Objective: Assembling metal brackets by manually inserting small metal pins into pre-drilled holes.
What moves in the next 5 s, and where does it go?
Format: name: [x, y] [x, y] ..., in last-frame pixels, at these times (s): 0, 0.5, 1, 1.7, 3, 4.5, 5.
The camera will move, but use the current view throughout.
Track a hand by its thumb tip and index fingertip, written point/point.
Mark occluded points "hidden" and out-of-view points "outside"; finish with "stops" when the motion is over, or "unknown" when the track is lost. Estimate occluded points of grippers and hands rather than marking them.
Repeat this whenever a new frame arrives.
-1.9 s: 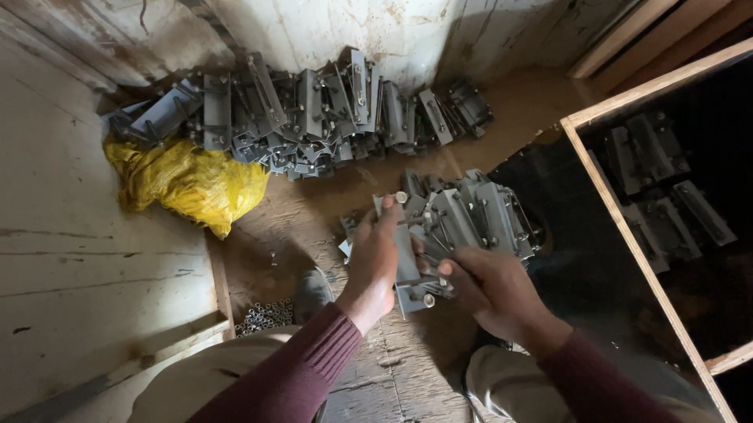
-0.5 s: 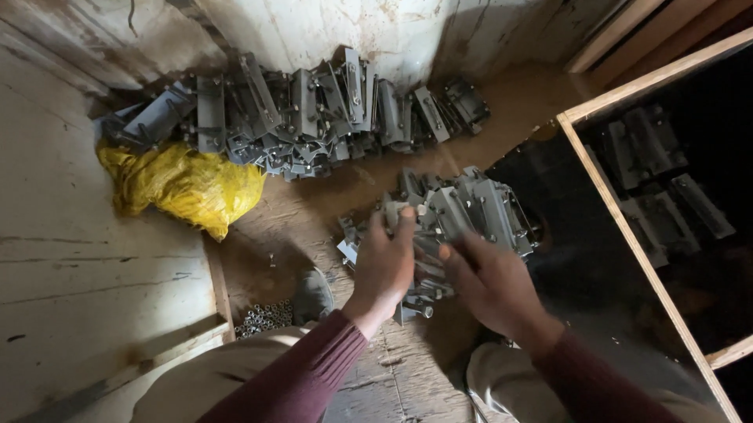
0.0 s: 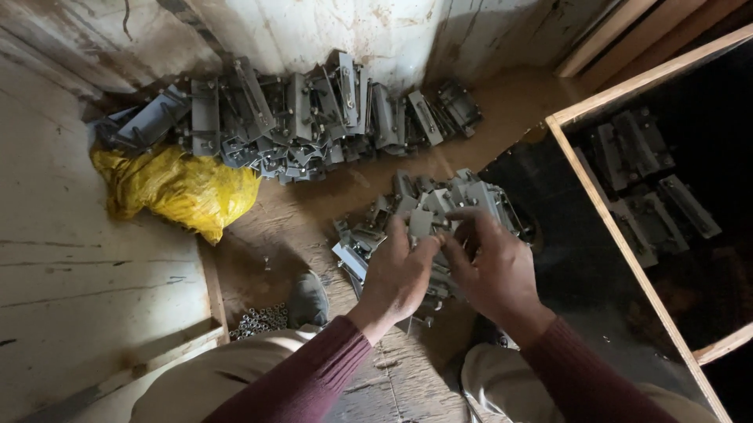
gray metal bracket with bolts: [418, 253] [425, 242] [430, 244] [434, 246] [380, 237] stops
left hand: [444, 238]/[415, 217] [438, 259]/[423, 212] [435, 262]/[416, 206] [443, 269]/[421, 207] [385, 215]/[368, 209] [388, 210]/[368, 200] [385, 209]/[366, 203]
right hand: [439, 236]/[450, 220] [448, 221]/[452, 226] [449, 226]/[444, 236] [463, 222]/[453, 253] [413, 280]/[423, 300] [419, 275]/[426, 285] [419, 289]/[422, 264]

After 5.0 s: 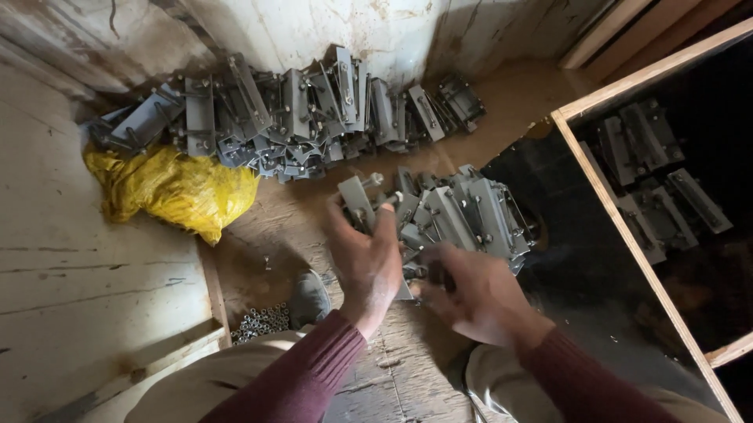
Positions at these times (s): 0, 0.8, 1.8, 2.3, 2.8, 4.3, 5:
gray metal bracket with bolts: [376, 235] [381, 239] [397, 247] [421, 264] [423, 252] [356, 233] [375, 280]
left hand: [385, 209]/[365, 202] [388, 211]/[370, 205] [412, 217]/[396, 199] [457, 244]/[436, 214] [439, 257]/[426, 207] [382, 214]/[344, 204] [387, 280]/[352, 277]
right hand: [421, 290]/[423, 264] [425, 285]/[438, 294] [448, 237]/[439, 265] [459, 218]/[447, 260] [446, 235]/[453, 220] [435, 248]/[446, 278] [422, 253]/[433, 269]

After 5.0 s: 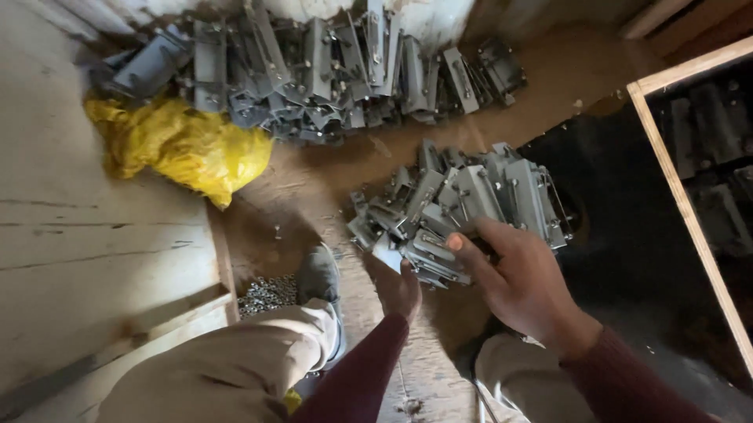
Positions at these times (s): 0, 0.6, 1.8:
gray metal bracket with bolts: [391, 258] [385, 257] [241, 26]
left hand: [404, 260]/[366, 254] [383, 260]/[375, 257] [235, 20]/[250, 64]
right hand: [456, 240]/[466, 259] [444, 243]/[448, 247] [418, 254]/[413, 246]

